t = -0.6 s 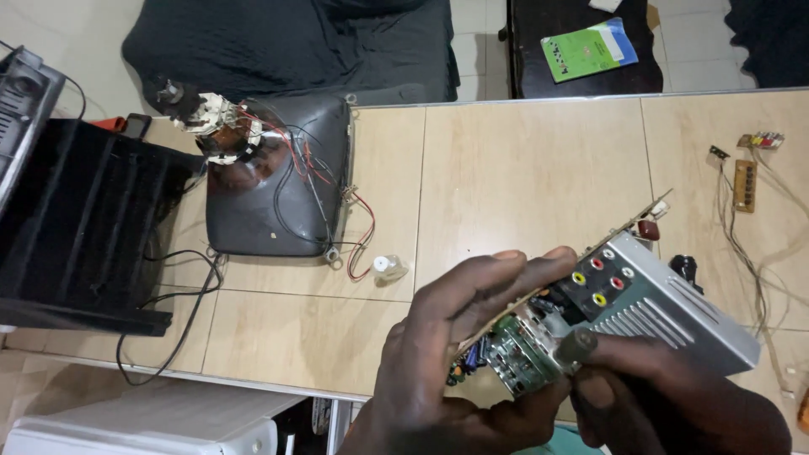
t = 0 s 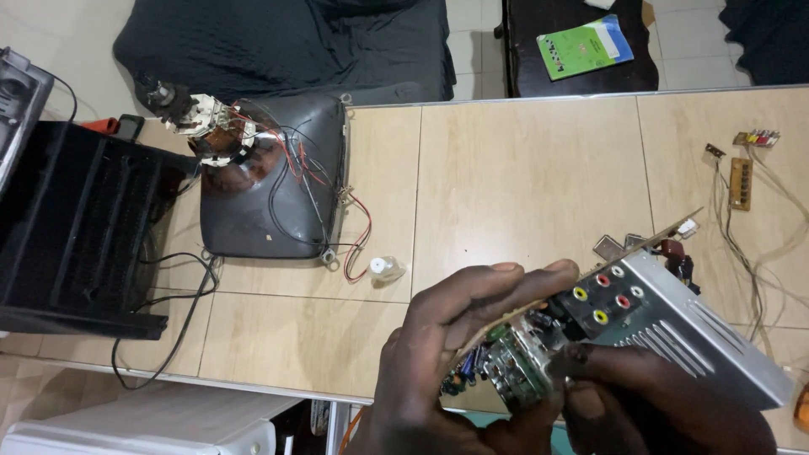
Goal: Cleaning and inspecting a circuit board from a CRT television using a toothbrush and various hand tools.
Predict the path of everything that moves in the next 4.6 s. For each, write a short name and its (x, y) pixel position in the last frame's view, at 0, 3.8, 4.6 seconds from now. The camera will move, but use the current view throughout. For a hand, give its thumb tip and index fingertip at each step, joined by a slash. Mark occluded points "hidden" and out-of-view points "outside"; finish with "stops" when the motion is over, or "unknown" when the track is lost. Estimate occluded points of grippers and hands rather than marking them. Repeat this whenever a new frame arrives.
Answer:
TV circuit board with metal heatsink: (619, 331) (604, 330) (605, 318)
left hand: (568, 375)/(515, 272) (422, 250)/(447, 226) (407, 280)/(447, 205)

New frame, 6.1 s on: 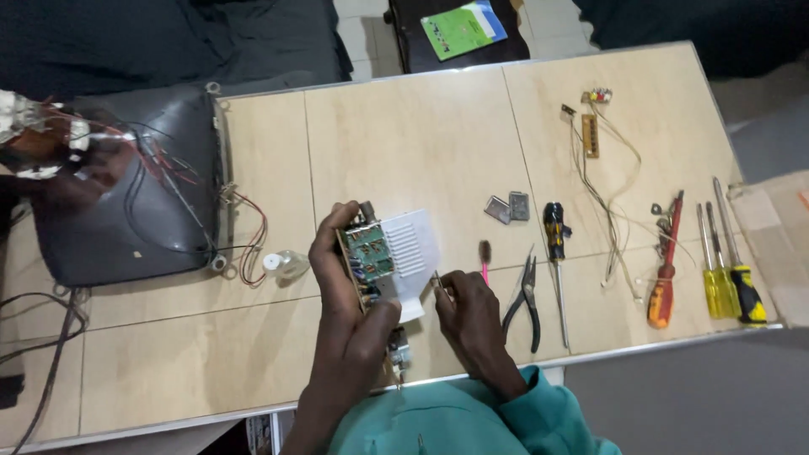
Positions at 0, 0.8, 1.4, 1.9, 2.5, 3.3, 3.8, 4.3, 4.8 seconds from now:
TV circuit board with metal heatsink: (389, 276) (367, 273) (372, 267) (361, 274) (373, 263) (384, 260) (388, 263) (394, 276) (386, 278)
pink toothbrush: (485, 268) (478, 276) (411, 268) (399, 270) (400, 259) (431, 228) (432, 218) (433, 237) (521, 224)
thin metal rod tool: (440, 286) (437, 321) stops
left hand: (385, 307)/(348, 211) (366, 296)/(341, 203) (377, 292)/(353, 204) (359, 299)/(342, 205) (377, 287)/(354, 203) (388, 282)/(366, 200) (397, 283)/(374, 199) (397, 288)/(390, 206) (391, 290)/(379, 214)
right hand: (438, 292)/(440, 291) (468, 285)/(485, 279) (428, 287)/(422, 280) (420, 295)/(408, 261) (427, 290)/(410, 271) (457, 233)/(449, 232) (454, 231)/(448, 220) (456, 226)/(454, 234) (530, 247)/(526, 241)

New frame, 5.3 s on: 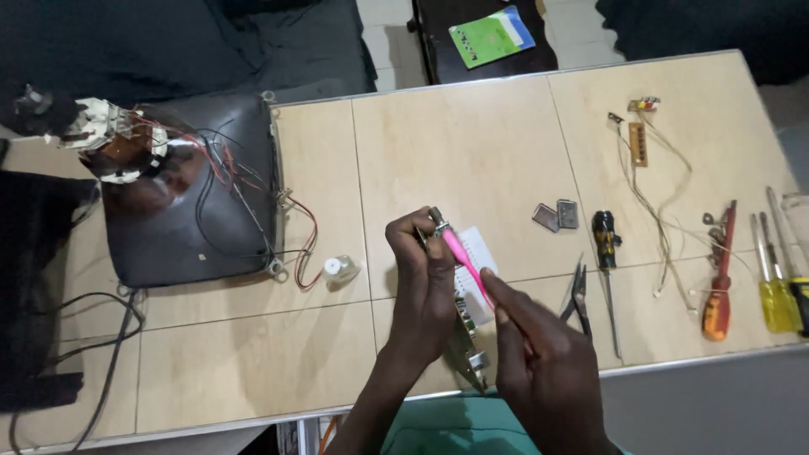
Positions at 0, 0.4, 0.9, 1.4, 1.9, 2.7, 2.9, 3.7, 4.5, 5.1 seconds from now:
TV circuit board with metal heatsink: (465, 293) (457, 298) (464, 290) (478, 279) (498, 277) (464, 271) (463, 271) (472, 266) (463, 268) (463, 265)
pink toothbrush: (477, 276) (472, 279) (482, 281) (506, 240) (487, 286) (507, 259) (476, 244) (479, 236) (465, 257) (481, 270)
left hand: (434, 243)/(434, 231) (432, 236)/(433, 228) (440, 233)/(441, 219) (452, 231)/(455, 213) (465, 238)/(451, 209) (424, 221)/(428, 199) (426, 215)/(427, 197) (444, 213)/(442, 194) (434, 220)/(430, 195) (428, 215)/(428, 192)
right hand: (506, 320)/(482, 279) (503, 325)/(483, 280) (517, 314)/(505, 275) (522, 278)/(508, 242) (525, 337)/(502, 277) (544, 295)/(522, 264) (497, 281)/(484, 247) (497, 277)/(490, 246) (494, 305)/(477, 272) (500, 299)/(486, 269)

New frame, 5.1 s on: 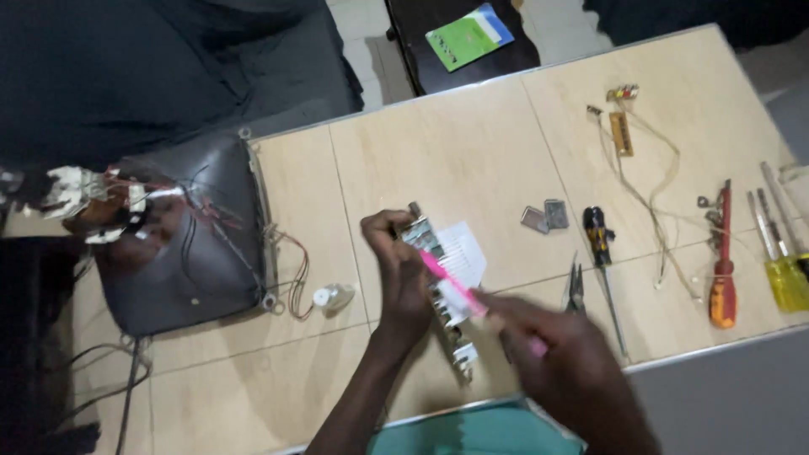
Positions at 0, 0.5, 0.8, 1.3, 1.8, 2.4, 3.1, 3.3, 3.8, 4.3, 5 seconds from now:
pink toothbrush: (465, 293) (476, 282) (527, 279) (453, 278) (471, 276) (463, 274) (455, 282) (456, 278) (461, 273) (495, 256) (466, 275)
left hand: (404, 247)/(406, 220) (395, 247)/(401, 218) (401, 243)/(403, 217) (408, 237)/(407, 219) (406, 237)/(408, 217) (410, 241)/(414, 220) (406, 245)/(410, 227) (409, 244)/(413, 226) (416, 244)/(417, 226) stops
right hand: (486, 321)/(470, 292) (509, 316)/(488, 285) (556, 326)/(535, 289) (488, 327)/(470, 289) (508, 327)/(486, 285) (488, 308)/(477, 277) (479, 311)/(468, 281) (482, 309)/(473, 280) (489, 308)/(478, 280) (516, 293)/(513, 266) (486, 304)/(478, 276)

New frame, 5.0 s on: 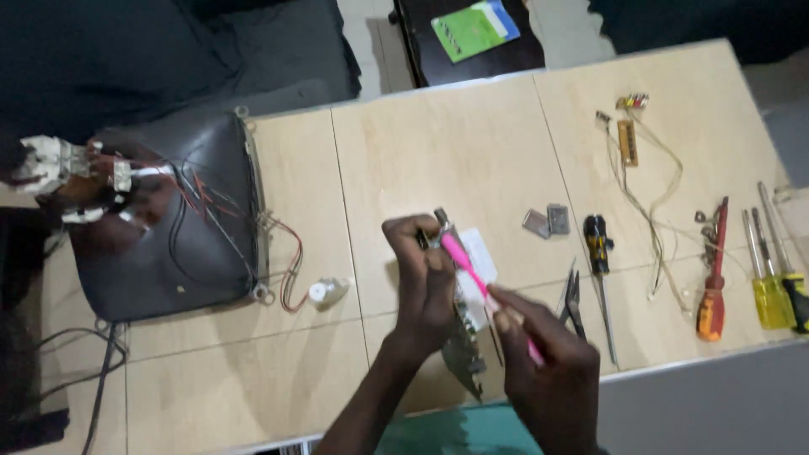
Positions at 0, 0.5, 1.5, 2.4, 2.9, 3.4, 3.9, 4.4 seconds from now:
pink toothbrush: (479, 283) (471, 286) (461, 281) (454, 293) (454, 271) (524, 286) (481, 276) (474, 303)
left hand: (433, 252)/(434, 232) (429, 253)/(430, 227) (436, 256)/(415, 218) (415, 251)/(401, 213) (421, 244)/(413, 213) (418, 237)/(419, 214) (419, 242)/(420, 218) (424, 242)/(421, 219)
right hand: (498, 315)/(491, 285) (492, 313)/(484, 284) (485, 309)/(471, 280) (493, 337)/(471, 314) (483, 313)/(466, 286) (548, 325)/(522, 299) (509, 318)/(491, 295) (499, 342)/(477, 314)

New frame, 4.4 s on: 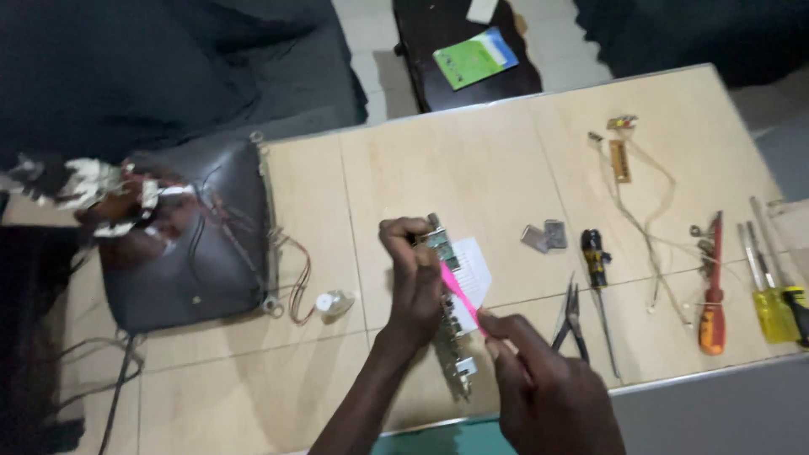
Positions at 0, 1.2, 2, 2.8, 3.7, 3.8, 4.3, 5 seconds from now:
TV circuit board with metal heatsink: (455, 303) (441, 298) (440, 280) (452, 229) (446, 240) (442, 240) (451, 249) (454, 250)
pink toothbrush: (470, 308) (473, 241) (472, 314) (538, 347) (442, 343) (431, 342) (431, 354) (471, 353)
left hand: (422, 250)/(421, 230) (413, 241)/(408, 226) (337, 281)/(345, 254) (443, 314)/(438, 257) (396, 295)/(410, 323) (404, 320)/(397, 331) (409, 315)/(399, 326) (418, 294)/(425, 261)
right hand: (494, 344)/(474, 319) (490, 278)/(481, 259) (461, 327)/(474, 334) (535, 375)/(531, 346) (515, 316)/(522, 311) (525, 322)/(524, 317) (523, 318)/(516, 322) (488, 334)/(499, 338)

